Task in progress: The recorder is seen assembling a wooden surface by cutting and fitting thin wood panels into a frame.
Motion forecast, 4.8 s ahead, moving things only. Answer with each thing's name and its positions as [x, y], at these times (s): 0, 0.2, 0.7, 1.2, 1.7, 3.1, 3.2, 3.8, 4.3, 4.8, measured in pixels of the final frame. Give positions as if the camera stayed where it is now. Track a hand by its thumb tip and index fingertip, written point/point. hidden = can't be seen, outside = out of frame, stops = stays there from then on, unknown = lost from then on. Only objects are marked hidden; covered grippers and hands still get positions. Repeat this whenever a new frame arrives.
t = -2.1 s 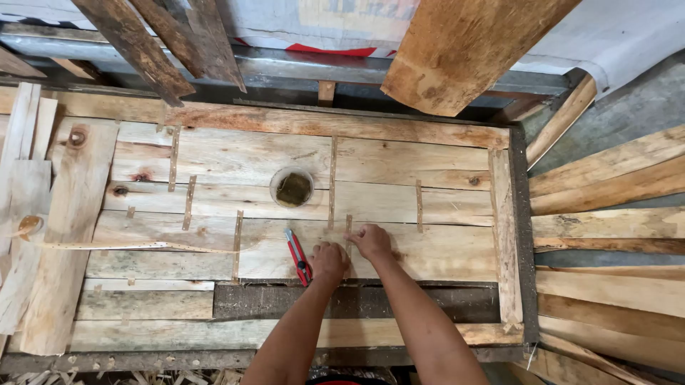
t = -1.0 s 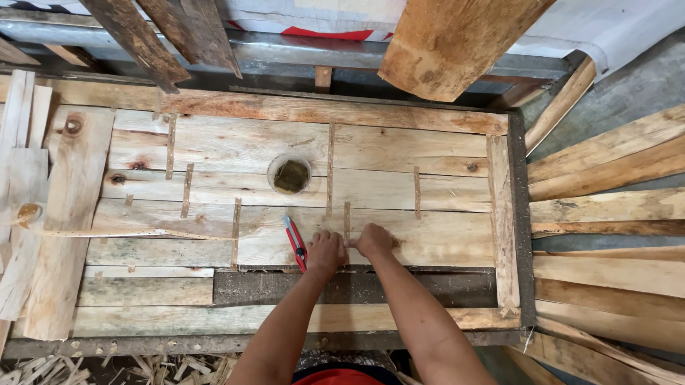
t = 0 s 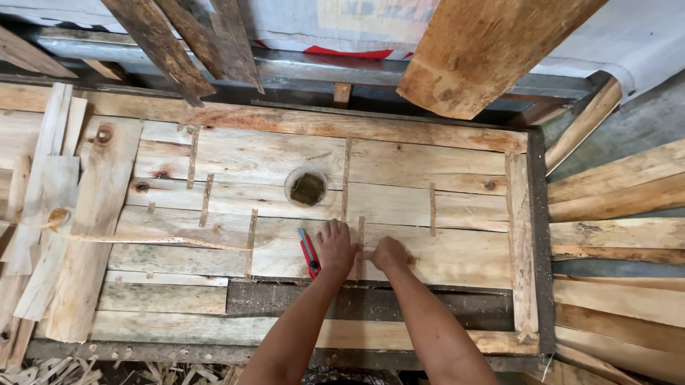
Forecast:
left hand: [358, 246]/[341, 225] [360, 247]/[336, 217] [360, 243]/[329, 202] [359, 241]/[330, 203] [362, 229]/[325, 193] [365, 225]/[329, 193] [364, 230]/[329, 194] [363, 228]/[329, 192] [356, 239]/[335, 200] [363, 244]/[336, 200]
right hand: [356, 257]/[383, 257] [357, 255]/[382, 253] [362, 249]/[380, 253] [358, 236]/[382, 236] [358, 238]/[381, 236] [358, 223]/[381, 219] [358, 224]/[381, 220] [357, 217]/[382, 220] [356, 216]/[381, 219] [363, 246]/[385, 252]

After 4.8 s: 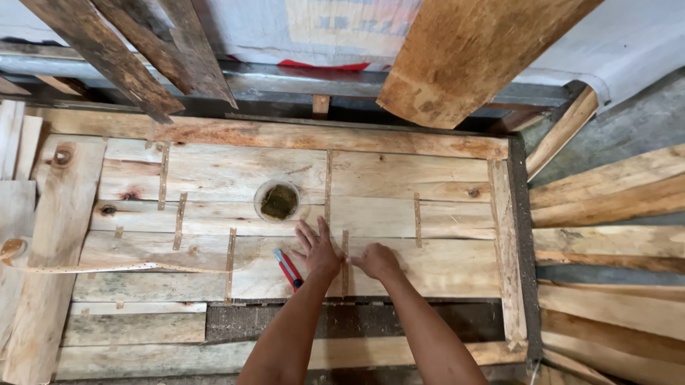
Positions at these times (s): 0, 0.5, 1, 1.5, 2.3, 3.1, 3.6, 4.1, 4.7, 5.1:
left hand: [347, 260]/[317, 216] [343, 263]/[319, 221] [342, 264]/[320, 228] [339, 264]/[319, 227] [341, 271]/[320, 232] [331, 265]/[319, 237] [326, 226]/[316, 229] stops
right hand: [346, 262]/[370, 267] [344, 274]/[365, 268] [342, 272]/[364, 265] [340, 281]/[364, 260] [340, 280]/[363, 258] [341, 292]/[364, 256] [339, 293]/[364, 257] [333, 227]/[347, 230] [322, 217]/[345, 226] [322, 221]/[346, 224]

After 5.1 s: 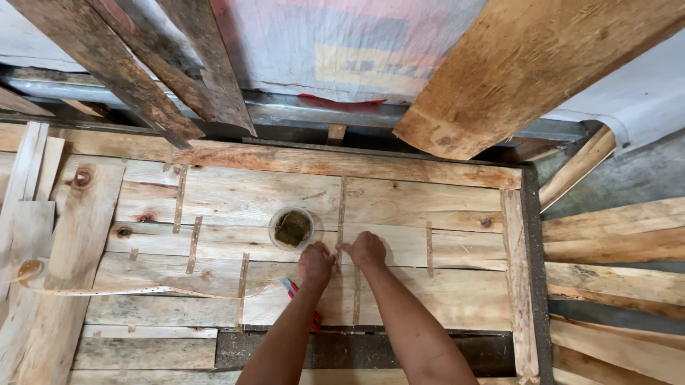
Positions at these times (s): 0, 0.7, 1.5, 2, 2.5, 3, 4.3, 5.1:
left hand: [335, 256]/[326, 255] [339, 266]/[327, 249] [339, 268]/[329, 253] [396, 280]/[402, 254] [411, 278]/[405, 253] [410, 283]/[404, 256] [438, 299]/[432, 264] [429, 288]/[430, 262]
right hand: [336, 248]/[359, 251] [340, 247]/[357, 255] [379, 291]/[393, 293] [384, 291]/[388, 284] [429, 258]/[431, 258] [424, 254]/[444, 258] [422, 235]/[441, 245] [430, 262]/[440, 267]

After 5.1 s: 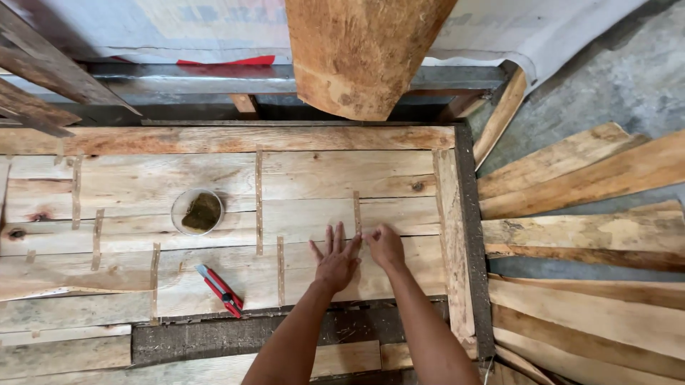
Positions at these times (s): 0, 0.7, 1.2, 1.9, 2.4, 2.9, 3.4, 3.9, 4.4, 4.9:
long greenish pale veneer strip: [203, 371] [203, 371] [203, 371] [195, 355] [194, 355] [191, 363] [201, 363] [190, 370] stops
left hand: [359, 260]/[359, 233] [349, 272]/[351, 244] [330, 312]/[332, 289] [306, 367]/[304, 348] [301, 372]/[305, 349] [312, 370]/[306, 353] [330, 361]/[333, 350] [329, 359]/[331, 351] [310, 352]/[310, 345] [227, 336]/[222, 338]
right hand: [363, 232]/[374, 236] [358, 246]/[376, 252] [365, 270]/[371, 261] [326, 363]/[334, 355] [323, 375]/[331, 359] [363, 365]/[369, 350] [388, 349]/[384, 337] [353, 343]/[356, 340] [334, 325]/[339, 320] [244, 315]/[245, 303]

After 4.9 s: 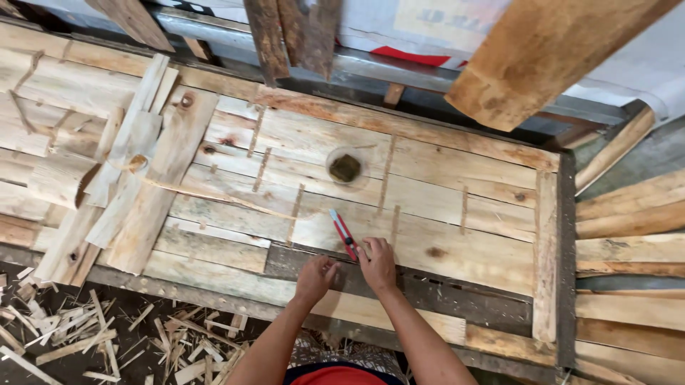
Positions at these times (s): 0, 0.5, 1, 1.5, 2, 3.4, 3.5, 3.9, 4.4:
red utility knife: [344, 234] [343, 226] [349, 216] [347, 221] stops
long veneer strip with dark knot: [163, 180] [163, 180] [163, 180] [163, 180] [163, 180] [169, 171] [182, 173] [205, 193] [218, 190]
left hand: [338, 265]/[331, 267] [293, 237]/[292, 225] [296, 239]/[295, 222] [285, 251]/[281, 236] [210, 227]/[207, 213] [163, 195]/[144, 174] [173, 194]/[166, 183] [193, 200]/[199, 195] [169, 197]/[163, 184]
right hand: [361, 249]/[364, 241] [341, 238]/[348, 225] [341, 232]/[346, 221] [318, 239]/[323, 240] [237, 218]/[239, 210] [223, 183]/[229, 175] [207, 188]/[214, 179] [207, 200]/[216, 197] [220, 194]/[230, 186]

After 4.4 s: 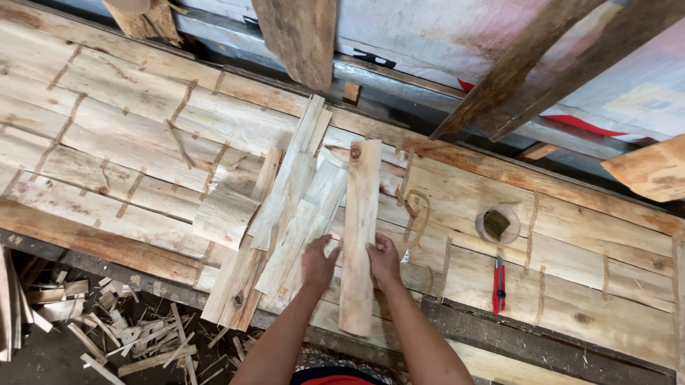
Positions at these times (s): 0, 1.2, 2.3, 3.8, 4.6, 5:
wide pale veneer piece: [302, 230] [326, 226] [339, 237] [435, 282] [430, 291] [441, 296]
left hand: [339, 249]/[329, 235] [320, 244]/[323, 238] [333, 252]/[334, 251] [432, 301]/[428, 295] [418, 293]/[420, 294] [421, 297]/[421, 298]
right hand: [368, 244]/[374, 235] [347, 244]/[364, 228] [349, 247]/[351, 244] [443, 299]/[438, 297] [461, 317]/[458, 307] [446, 333]/[466, 302]

